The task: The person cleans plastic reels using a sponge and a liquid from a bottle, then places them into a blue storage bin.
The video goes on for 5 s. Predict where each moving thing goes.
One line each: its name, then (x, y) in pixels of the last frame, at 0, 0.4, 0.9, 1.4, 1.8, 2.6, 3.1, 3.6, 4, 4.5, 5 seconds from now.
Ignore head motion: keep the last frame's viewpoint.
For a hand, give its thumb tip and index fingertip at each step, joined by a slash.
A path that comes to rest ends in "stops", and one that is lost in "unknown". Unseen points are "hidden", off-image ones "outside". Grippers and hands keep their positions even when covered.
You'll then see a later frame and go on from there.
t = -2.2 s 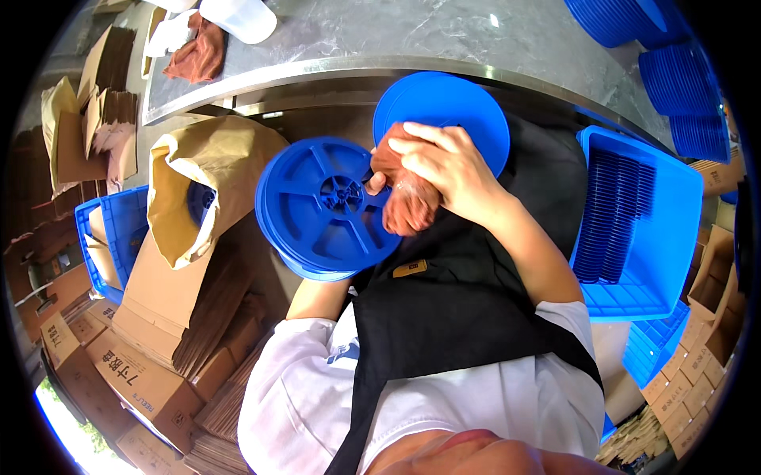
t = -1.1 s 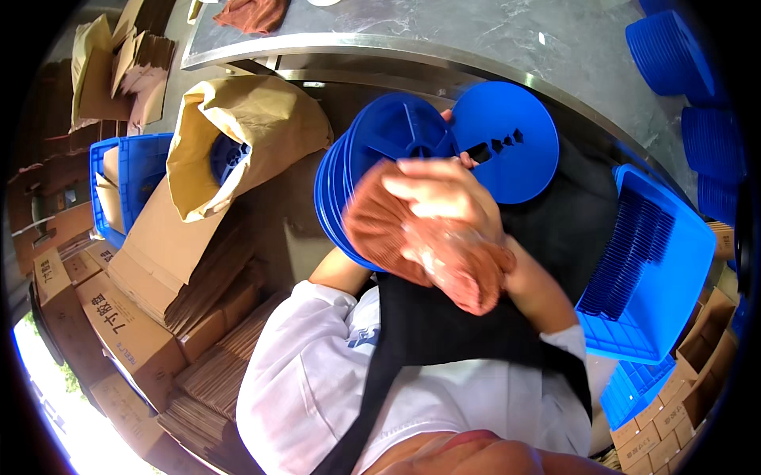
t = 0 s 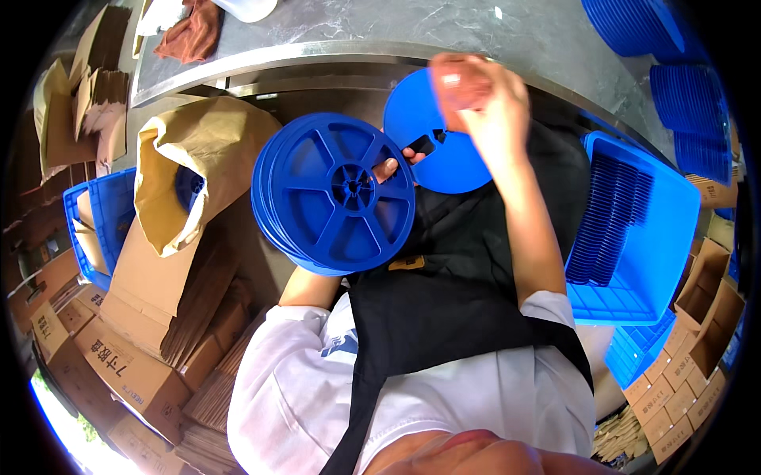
brown cloth-covered sponge with handle: (459, 88) (460, 179) (543, 119) (432, 105) (541, 143) (539, 158) (670, 95) (666, 26) hidden (565, 117) (543, 148)
stack of blue plastic reels: (334, 194) (327, 188) (333, 189) (350, 192) (324, 8) outside stops
blue plastic reel: hidden hidden hidden hidden (258, 51) outside hidden hidden outside (393, 106) (369, 153)
stack of blue plastic reels: (642, 20) (642, 20) (642, 20) (642, 20) (642, 20) (642, 20) (642, 20) outside hidden (514, 81) (489, 118)
left hand: (393, 165)/(386, 126) (390, 167)/(386, 131) (390, 165)/(389, 131) (389, 160)/(391, 129) (287, 20)/(285, 6) (239, 10)/outside outside outside unknown
right hand: (464, 97)/(473, 64) (470, 175)/(472, 173) (498, 128)/(480, 104) (409, 124)/(411, 85) (550, 147)/(537, 127) (540, 165)/(539, 146) (680, 116)/(676, 89) unknown

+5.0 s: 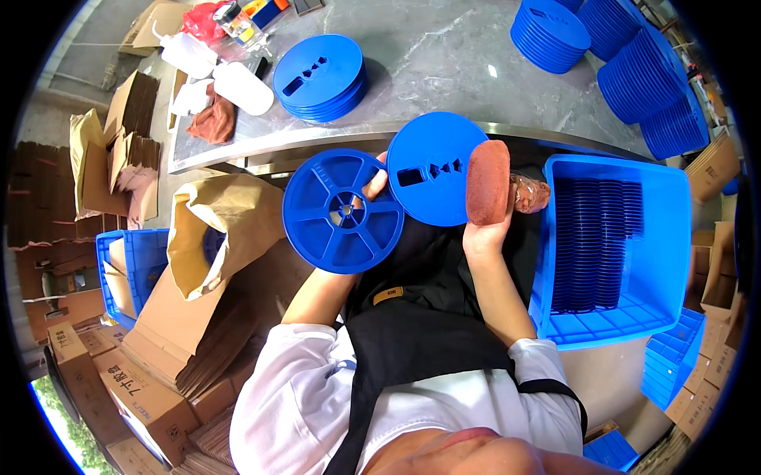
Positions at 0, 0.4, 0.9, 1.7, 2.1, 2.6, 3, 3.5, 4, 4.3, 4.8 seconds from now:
brown cloth-covered sponge with handle: (498, 184) (502, 196) (503, 202) (499, 197) (489, 174) (452, 153) (494, 129) (411, 229) (535, 153) (411, 216) (384, 202)
blue plastic reel: (342, 210) (326, 208) (348, 240) (364, 250) (367, 253) (372, 256) (375, 259) (353, 255) (370, 245) (380, 269) (374, 270)
stack of blue plastic reels: (440, 169) (438, 179) (437, 182) (430, 170) (424, 166) (426, 166) (428, 165) (429, 161) (436, 155) (439, 155) (425, 158)
left hand: (380, 178)/(391, 168) (372, 185)/(385, 164) (396, 198)/(378, 158) (391, 199)/(368, 157) unknown
right hand: (513, 190)/(501, 171) (521, 204)/(508, 182) (524, 209)/(508, 186) (511, 206)/(503, 185) (493, 173)/(484, 157) (444, 159)/(463, 134) (481, 131)/(499, 120) (426, 222)/(424, 213) (533, 152)/(520, 132) (405, 224)/(415, 199) (388, 210)/(382, 184)

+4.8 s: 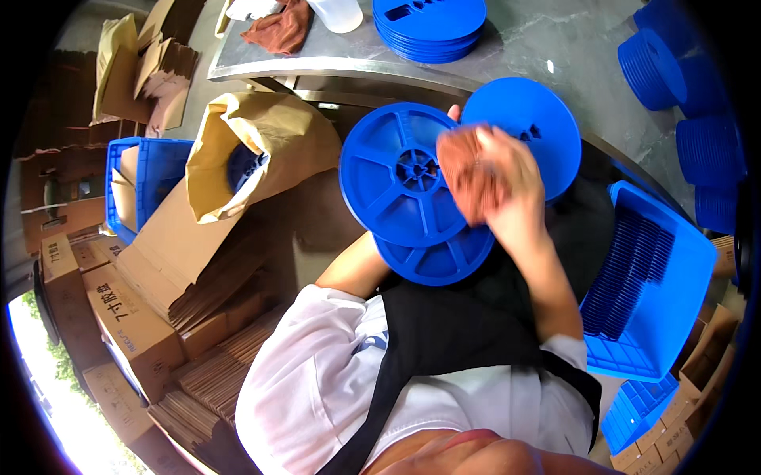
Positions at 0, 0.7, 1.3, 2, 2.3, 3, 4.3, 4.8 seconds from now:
brown cloth-covered sponge with handle: (472, 173) (561, 140) (548, 167) (466, 238) (408, 127) (489, 200) (540, 155) (384, 145)
blue plastic reel: (432, 240) (423, 245) (407, 236) (412, 245) (413, 244) (415, 242) (406, 230) (414, 244)
stack of blue plastic reels: (520, 139) (504, 153) (501, 150) (515, 155) (511, 153) (503, 150) (489, 141) (511, 154)
left hand: (470, 162)/(450, 107) (463, 160)/(453, 114) (456, 162)/(451, 124) (467, 164)/(455, 111) unknown
right hand: (471, 182)/(478, 154) (556, 144)/(573, 128) (547, 167)/(557, 160) (451, 233)/(469, 214) (408, 147)/(414, 114) (503, 198)/(514, 181) (527, 158)/(530, 132) (403, 161)/(415, 125)

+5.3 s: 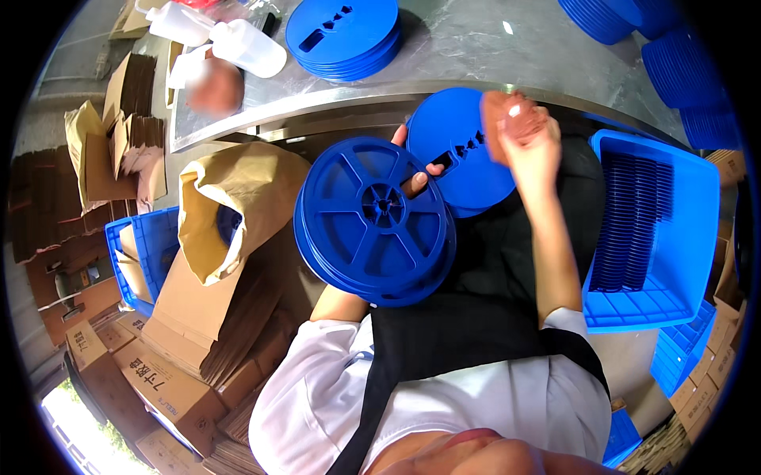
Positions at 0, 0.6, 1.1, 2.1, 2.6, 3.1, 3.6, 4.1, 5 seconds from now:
brown cloth-covered sponge with handle: (509, 122) (426, 124) (532, 127) (357, 178) (517, 120) (512, 106) (442, 209) (538, 107) (467, 211)
blue plastic reel: (398, 259) (389, 269) (383, 266) (403, 274) hidden hidden hidden hidden hidden
stack of blue plastic reels: (461, 151) (475, 154) (456, 151) (379, 229) hidden hidden hidden hidden hidden
right hand: (504, 136)/(520, 115) (448, 134)/(448, 103) (518, 130)/(526, 110) (367, 195)/(372, 164) (514, 131)/(530, 107) (504, 116)/(513, 93) (460, 195)/(456, 188) (532, 109)/(524, 95) (468, 208)/(476, 179)

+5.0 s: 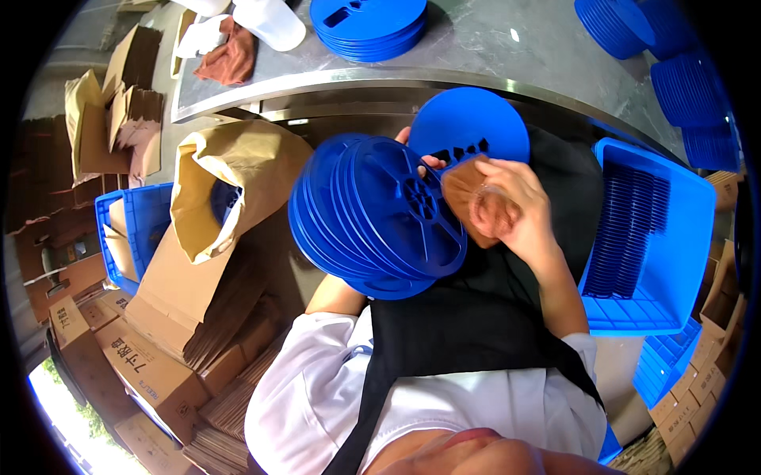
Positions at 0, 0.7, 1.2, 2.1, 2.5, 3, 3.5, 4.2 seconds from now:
brown cloth-covered sponge with handle: (478, 202) (521, 156) (445, 208) (478, 231) (490, 192) (575, 180) (563, 173) (553, 167)
blue plastic reel: hidden hidden hidden (383, 265) (384, 256) (283, 28) (277, 13) (264, 8)
stack of blue plastic reels: hidden hidden hidden (368, 182) (371, 175) outside outside outside
right hand: (478, 199)/(490, 171) (511, 161)/(528, 142) (464, 200)/(458, 191) (458, 233)/(472, 198) (481, 198)/(480, 166) (579, 185)/(569, 169) (564, 179)/(555, 160) (555, 171)/(546, 148)

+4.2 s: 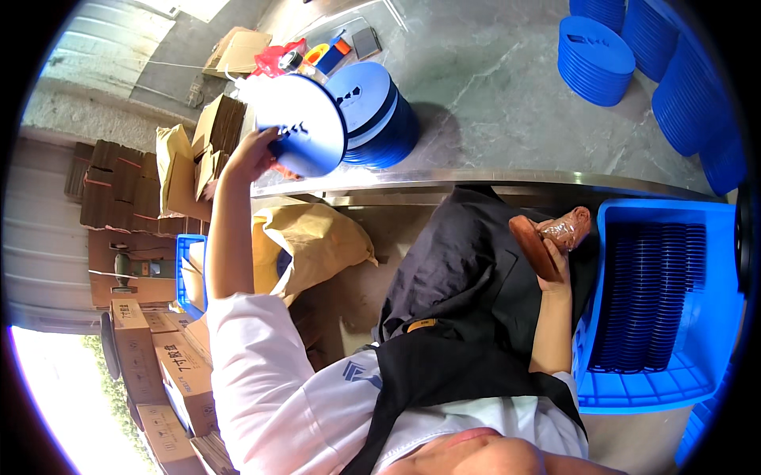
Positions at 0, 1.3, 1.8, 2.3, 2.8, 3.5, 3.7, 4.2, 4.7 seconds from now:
brown cloth-covered sponge with handle: (545, 240) (569, 222) (499, 200) (464, 249) (495, 229) (584, 233) (585, 232) (512, 206) (532, 218)
blue plastic reel: (301, 126) (481, 132) (474, 172) (468, 178) (471, 164) (461, 112) stops
blue plastic reel: (359, 96) (359, 96) (359, 96) (359, 96) (359, 96) (359, 96) (359, 96) (368, 97) (341, 101)
left hand: (275, 130)/(283, 133) (450, 158)/(469, 144) (418, 187)/(465, 173) (429, 196)/(458, 186) (412, 169)/(466, 161) (422, 135)/(444, 131) (390, 170)/(374, 148) (334, 106)/(313, 90) (307, 110)/(300, 97)
right hand: (544, 244)/(539, 223) (554, 215)/(564, 195) (498, 196)/(508, 184) (475, 236)/(477, 223) (501, 231)/(505, 210) (573, 232)/(580, 210) (586, 222)/(578, 203) (528, 199)/(497, 179) (547, 211)/(523, 190)

